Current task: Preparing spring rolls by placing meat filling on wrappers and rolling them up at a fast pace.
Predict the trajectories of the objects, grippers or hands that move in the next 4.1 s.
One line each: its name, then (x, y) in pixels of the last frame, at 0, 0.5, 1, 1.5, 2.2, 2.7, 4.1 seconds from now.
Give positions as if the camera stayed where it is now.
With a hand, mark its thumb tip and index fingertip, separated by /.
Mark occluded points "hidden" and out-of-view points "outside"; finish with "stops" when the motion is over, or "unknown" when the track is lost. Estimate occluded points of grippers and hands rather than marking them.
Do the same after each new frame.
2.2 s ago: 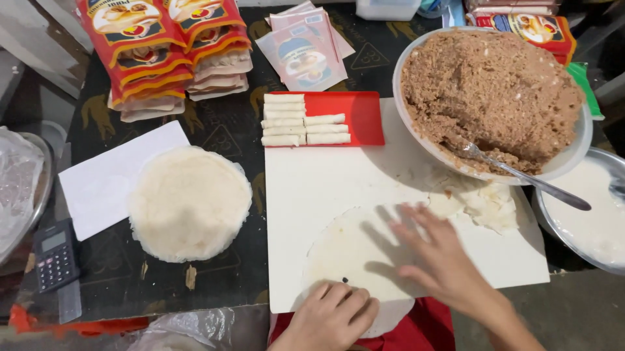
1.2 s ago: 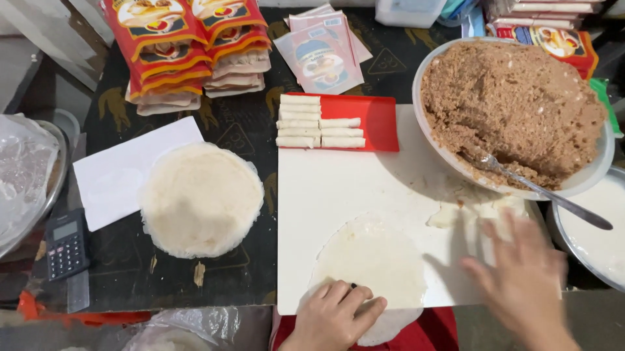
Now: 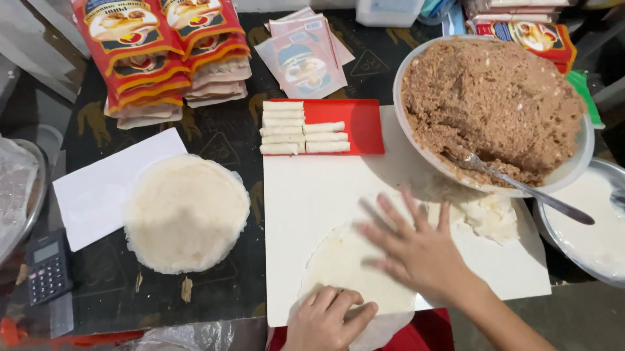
metal fork: (525, 188) (525, 188) (525, 188) (534, 182) (535, 188) (404, 283) (411, 274)
left hand: (370, 299)/(372, 303) (357, 304)/(373, 300) (365, 302)/(377, 298) (364, 299)/(372, 301) (365, 294)/(371, 304) (367, 293)/(380, 293) (359, 316)/(362, 321)
right hand: (372, 259)/(361, 213) (382, 265)/(370, 221) (517, 212)/(522, 186) (606, 244)/(565, 190) (574, 197)/(551, 185) (440, 296)/(407, 276) (476, 304)/(431, 266)

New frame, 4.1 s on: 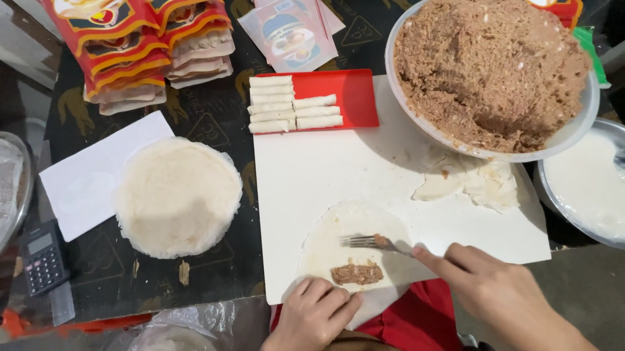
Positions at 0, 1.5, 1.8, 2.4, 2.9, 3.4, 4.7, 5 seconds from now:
thin round spring roll wrapper: (355, 261) (355, 245) (352, 243) (366, 238) (353, 237) (349, 225) (349, 199) (347, 192)
metal fork: (408, 251) (531, 151) stops
left hand: (355, 294)/(358, 298) (346, 275)/(329, 258) (323, 277)/(319, 269) (363, 278)/(366, 261) (354, 278)/(346, 240) (351, 240)/(343, 241) (333, 206)/(339, 196) (338, 206)/(335, 184)
right hand: (474, 277)/(428, 242) (375, 271)/(353, 251) (352, 275)/(336, 260) (408, 275)/(391, 258) (375, 278)/(365, 262) (370, 255)/(362, 229) (375, 202)/(363, 193) (366, 198)/(359, 187)

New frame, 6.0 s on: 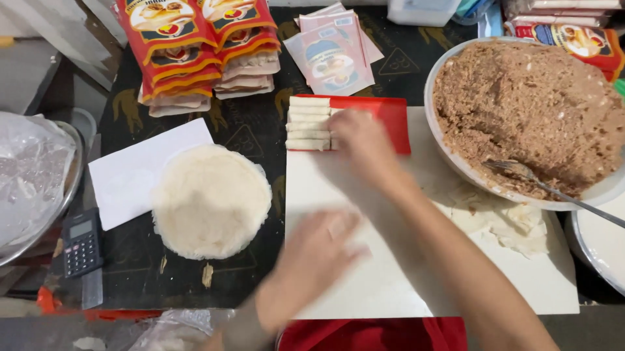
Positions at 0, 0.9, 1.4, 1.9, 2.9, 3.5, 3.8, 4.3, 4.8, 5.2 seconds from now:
stack of round wrappers: (212, 202) (369, 236) (375, 233) (369, 243) (223, 223) stops
thin round spring roll wrapper: hidden hidden (378, 232) (382, 237) (363, 232) (359, 234) (357, 236) (347, 236) (343, 234) (342, 235)
left hand: (365, 247)/(358, 217) (350, 282)/(346, 241) (346, 280)/(349, 233) (325, 274)/(331, 227) (353, 280)/(340, 246) (351, 277)/(342, 246) (351, 273)/(348, 255) (323, 259)/(329, 264) (341, 280)/(329, 261) (334, 268)/(322, 247)
right hand: (338, 148)/(318, 134) (357, 295)/(356, 299) (371, 267)/(367, 258) (387, 238)/(385, 244) (372, 261)/(363, 230) (360, 277)/(353, 271) (362, 273)/(353, 268) (351, 282)/(351, 279) (336, 290)/(340, 263) (345, 285)/(341, 282)

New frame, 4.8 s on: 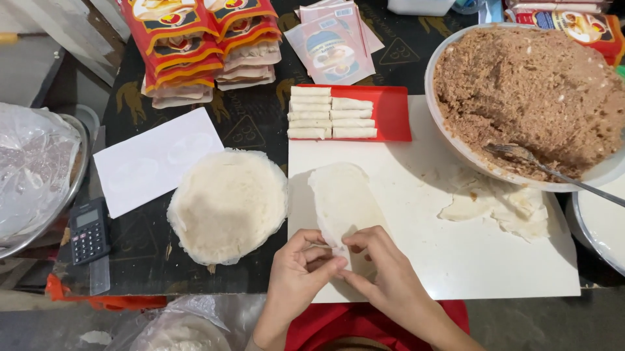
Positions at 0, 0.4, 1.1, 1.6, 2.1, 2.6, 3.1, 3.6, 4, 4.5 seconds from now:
thin round spring roll wrapper: (347, 216) (345, 218) (344, 221) (340, 227) (334, 229) (350, 236) (348, 239) (368, 248) (363, 245) (363, 246)
left hand: (345, 262)/(332, 243) (338, 250)/(326, 230) (348, 262)/(337, 242) (340, 257)/(329, 242) (317, 263)/(322, 236) (338, 237)/(339, 237) (331, 249)/(335, 238) (343, 258)/(341, 263) (348, 254)/(354, 233) (353, 250)/(365, 230)
right hand: (339, 271)/(343, 245) (349, 265)/(345, 263) (344, 262)/(347, 254) (353, 260)/(350, 256) (377, 251)/(355, 231) (365, 261)/(351, 250) (376, 234)/(371, 231) (386, 229)/(383, 231) (377, 240)/(368, 245) (380, 239)/(373, 252)

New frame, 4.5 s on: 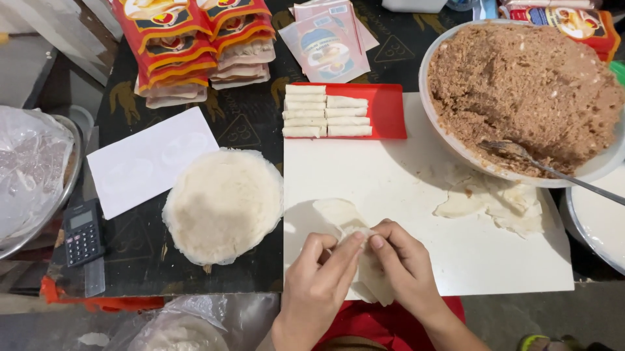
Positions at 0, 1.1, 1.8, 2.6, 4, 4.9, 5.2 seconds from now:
thin round spring roll wrapper: (357, 246) (364, 252) (363, 245) (374, 237) (378, 230) (382, 259) (382, 218)
left hand: (348, 250)/(359, 230) (353, 245)/(355, 243) (358, 258)/(329, 232) (356, 236)/(357, 219) (371, 224)/(357, 202) (372, 251)/(379, 222) (347, 216)/(362, 209)
right hand: (375, 238)/(368, 251) (383, 232)/(380, 223) (388, 230)/(387, 219) (377, 255)/(399, 229) (385, 230)/(391, 205) (416, 252)/(408, 199) (424, 215)/(421, 211)

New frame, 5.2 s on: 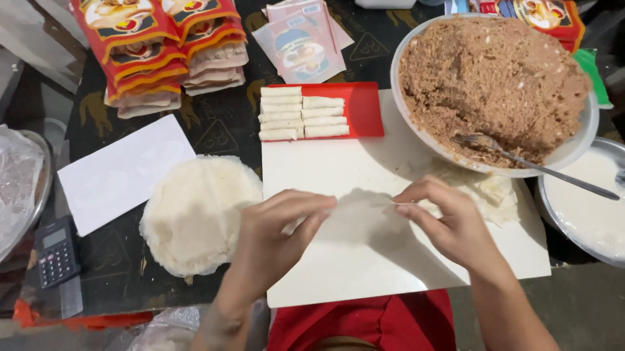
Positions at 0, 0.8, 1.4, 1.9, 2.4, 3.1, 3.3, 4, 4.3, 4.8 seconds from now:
metal fork: (534, 166) (534, 166) (534, 166) (534, 166) (534, 166) (534, 166) (534, 166) (473, 141) (483, 159) (396, 272)
thin round spring roll wrapper: (359, 219) (363, 248) (363, 248) (359, 257) (351, 253) (353, 255) (357, 254) (360, 248) (357, 256) (357, 256)
left hand: (322, 220)/(337, 212) (372, 298)/(369, 271) (356, 287)/(364, 291) (358, 328)/(386, 294) (364, 300)/(364, 303) (361, 290)/(364, 296) (358, 289)/(364, 287) (344, 274)/(354, 274) (334, 273)/(343, 284) (356, 259)/(360, 265)

